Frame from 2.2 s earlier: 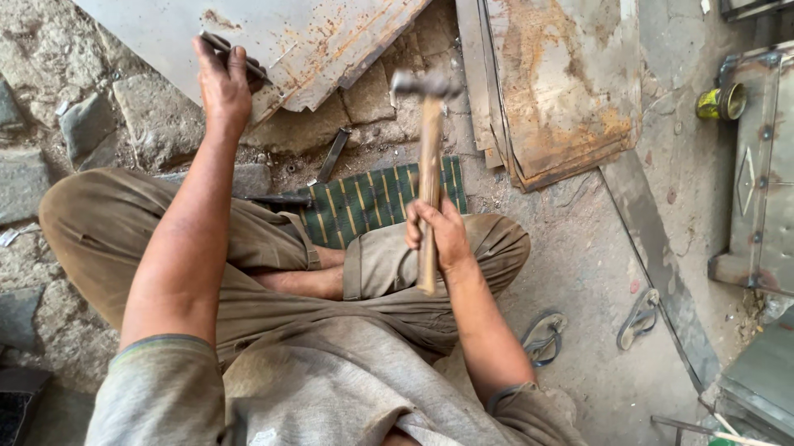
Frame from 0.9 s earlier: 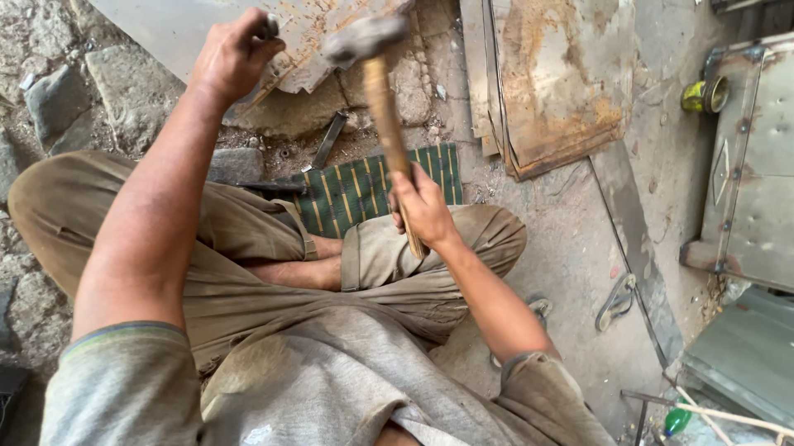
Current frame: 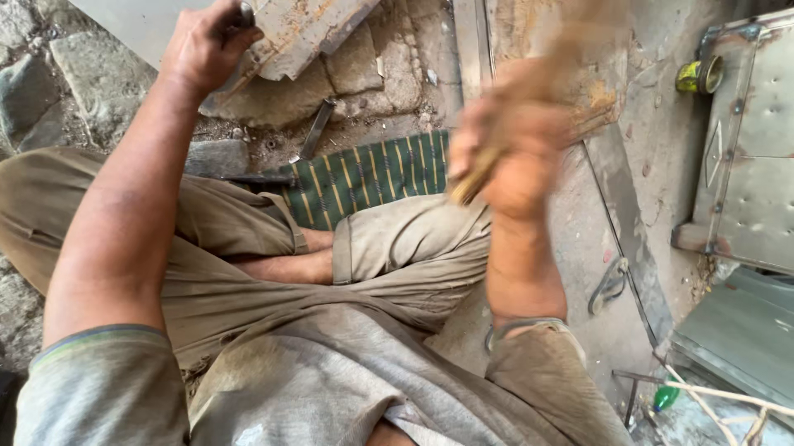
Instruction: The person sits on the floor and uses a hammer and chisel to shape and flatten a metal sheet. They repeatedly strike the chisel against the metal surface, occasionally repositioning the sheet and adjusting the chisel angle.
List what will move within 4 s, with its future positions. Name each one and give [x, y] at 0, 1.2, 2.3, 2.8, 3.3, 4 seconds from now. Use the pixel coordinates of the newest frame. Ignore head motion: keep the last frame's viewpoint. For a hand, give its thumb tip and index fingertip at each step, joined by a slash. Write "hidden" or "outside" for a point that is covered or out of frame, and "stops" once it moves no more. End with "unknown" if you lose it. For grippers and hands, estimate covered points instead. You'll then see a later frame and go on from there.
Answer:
wooden-handled ball-peen hammer: [533, 93] [350, 97] [452, 157] stops
large notched grey metal sheet: [236, 35] [236, 35] outside [400, 67] outside outside
slim steel punch chisel: [243, 15] hidden [171, 68] hidden hidden [210, 42]
right hand: [508, 120]/[469, 108] [361, 119]/[363, 125] [386, 104]/[406, 65] [343, 127]/[339, 107] unknown

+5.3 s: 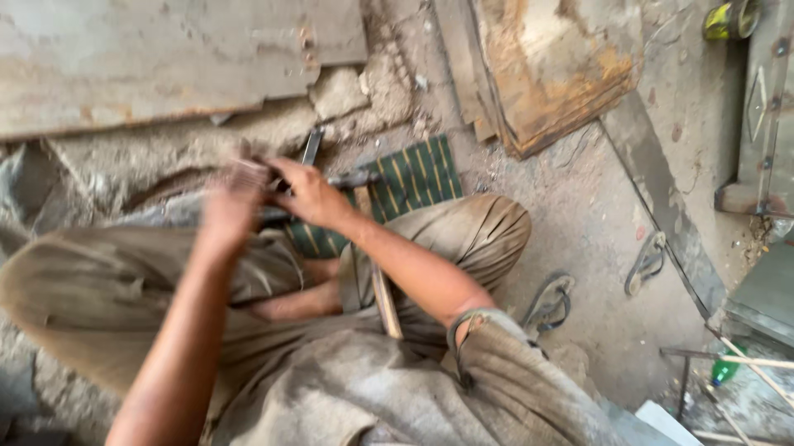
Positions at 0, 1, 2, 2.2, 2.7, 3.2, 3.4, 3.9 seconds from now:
wooden-handled ball-peen hammer: [373, 254] [373, 254] [373, 254] [373, 254] [349, 289] [362, 291] [356, 285] [339, 314]
large notched grey metal sheet: [174, 59] [186, 53] [137, 62] stops
slim steel punch chisel: [267, 180] [313, 28] [426, 95] hidden hidden hidden hidden hidden
left hand: [244, 168]/[237, 151] [277, 85]/[280, 59] [240, 115]/[250, 88] [228, 133]/[232, 108] [232, 220]/[225, 205] outside outside outside
right hand: [271, 188]/[266, 154] [304, 26]/[301, 19] [415, 97]/[415, 90] [390, 143]/[391, 124] [360, 198]/[362, 182] [365, 196]/[360, 200] [370, 197]/[361, 201] [331, 209]/[340, 189]

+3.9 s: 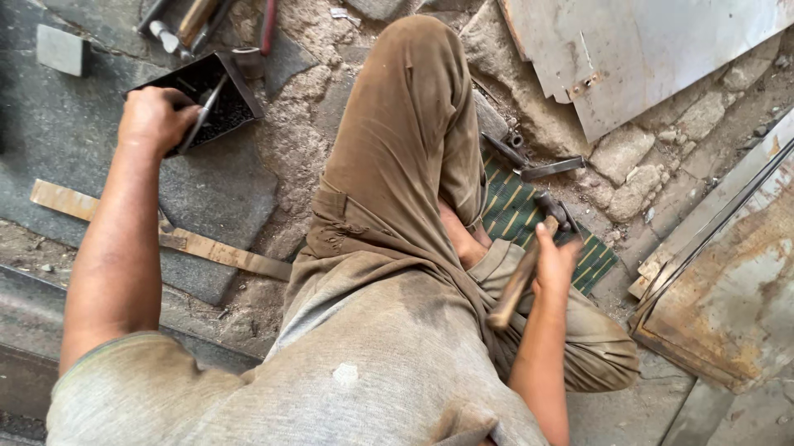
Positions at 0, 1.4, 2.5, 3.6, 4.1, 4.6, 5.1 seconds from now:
wooden-handled ball-peen hammer: [525, 266] [515, 200] [515, 200] [793, 149] [739, 183] [731, 152] [694, 132]
short dark tapered steel tool: hidden [196, 126] [643, 24] [632, 87] [559, 174] stops
small thin flat metal piece: [205, 111] [349, 108] hidden hidden hidden hidden hidden
left hand: [196, 111]/[185, 100] [180, 135]/[157, 120] [667, 34]/[667, 8] [640, 94]/[680, 41] [577, 99]/[603, 95] [582, 105]/[605, 93] [583, 105]/[605, 93]
right hand: [546, 216]/[554, 215] [239, 110]/[237, 110] [614, 188]/[655, 182] [664, 190]/[682, 195] [666, 224]/[638, 225] [656, 187]/[634, 189] [636, 169]/[627, 183]

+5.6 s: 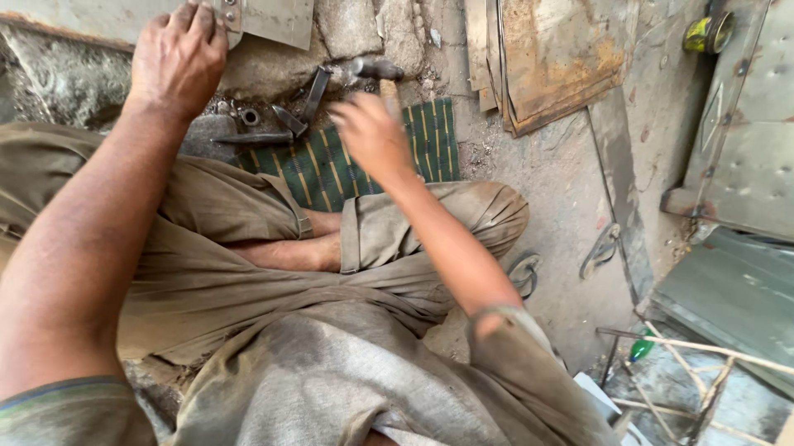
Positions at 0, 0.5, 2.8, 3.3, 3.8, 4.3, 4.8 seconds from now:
wooden-handled ball-peen hammer: [390, 97] [390, 97] [312, 42] [320, 39] [413, 109] [415, 92] [415, 92]
large notched grey metal sheet: [136, 17] outside outside outside outside outside outside
short dark tapered steel tool: [289, 120] [289, 120] [289, 120] [289, 120] [289, 120] [294, 84] [287, 54]
left hand: [209, 45]/[211, 23] [215, 23]/[205, 33] unknown
right hand: [345, 119]/[345, 107] [304, 94]/[313, 81] [339, 77]/[337, 72] [333, 85]/[331, 95] [408, 102]/[411, 117] [299, 104]/[302, 87] [286, 63]/[292, 57]

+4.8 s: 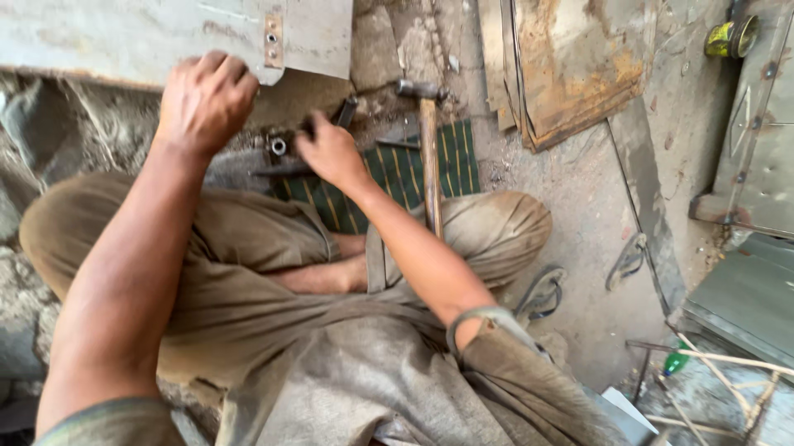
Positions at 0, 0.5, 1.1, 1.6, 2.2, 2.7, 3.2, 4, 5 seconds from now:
wooden-handled ball-peen hammer: [429, 155] [429, 155] [429, 155] [429, 155] [419, 175] [328, 95] [319, 95] [336, 96] [401, 157]
large notched grey metal sheet: [174, 35] outside outside outside [149, 62] [114, 87] [120, 75] [122, 61] [164, 52]
short dark tapered steel tool: [306, 128] hidden hidden hidden [300, 154] stops
left hand: [244, 80]/[239, 86] [255, 76]/[250, 77] [251, 71]/[241, 77] [251, 69]/[242, 78] [236, 110]/[252, 92] [180, 107]/[158, 119] [179, 104]/[156, 109] [211, 84]/[184, 87] [207, 60]/[189, 63]
right hand: [305, 136]/[312, 129] [278, 62]/[271, 54] [277, 53]/[274, 42] [274, 48]/[265, 43] [401, 184]/[416, 163] [328, 131]/[346, 91] [318, 136]/[332, 90] [338, 161]/[349, 117] [385, 181]/[397, 158]

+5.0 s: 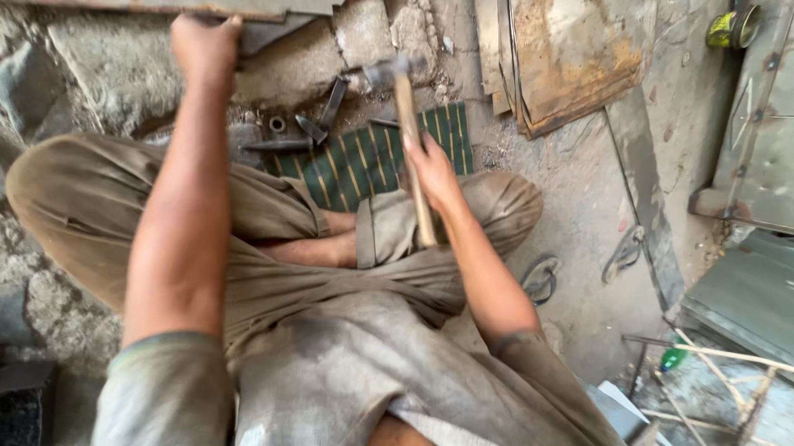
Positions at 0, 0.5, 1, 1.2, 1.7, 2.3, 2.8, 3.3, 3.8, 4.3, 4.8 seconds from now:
wooden-handled ball-peen hammer: [411, 139] [436, 148] [436, 148] [436, 148] [436, 148] [415, 170] [416, 162] [415, 163] [414, 155] [418, 154] [433, 132]
large notched grey metal sheet: [198, 6] outside outside outside outside [195, 22] [193, 11] [186, 14] [180, 21] stops
slim steel punch chisel: [382, 123] [382, 123] [382, 123] [382, 123] [382, 123] [382, 123] [382, 123] [382, 123] [382, 123] [371, 110] [268, 34]
small steel ring die: [277, 124] [292, 98] [310, 68] [299, 52] [286, 52] hidden hidden hidden hidden hidden hidden
dark square steel plate: [270, 33] [270, 33] [270, 33] [270, 33] [260, 7] hidden hidden hidden hidden hidden hidden
left hand: [233, 26]/[215, 30] [188, 5]/[175, 9] outside outside outside [191, 32]/[175, 41] [198, 32]/[167, 45] [202, 25]/[184, 37] [290, 63]/[283, 66] [371, 113]/[360, 107] [259, 10]/outside
right hand: [400, 144]/[411, 124] [286, 126]/[294, 104] [304, 73]/[314, 56] [290, 62]/[302, 41] [290, 8]/outside [411, 137]/[438, 112] [432, 131]/[422, 136] [434, 131]/[426, 133] [440, 125]/[424, 128] [445, 129]/[429, 131] [439, 173]/[431, 168]

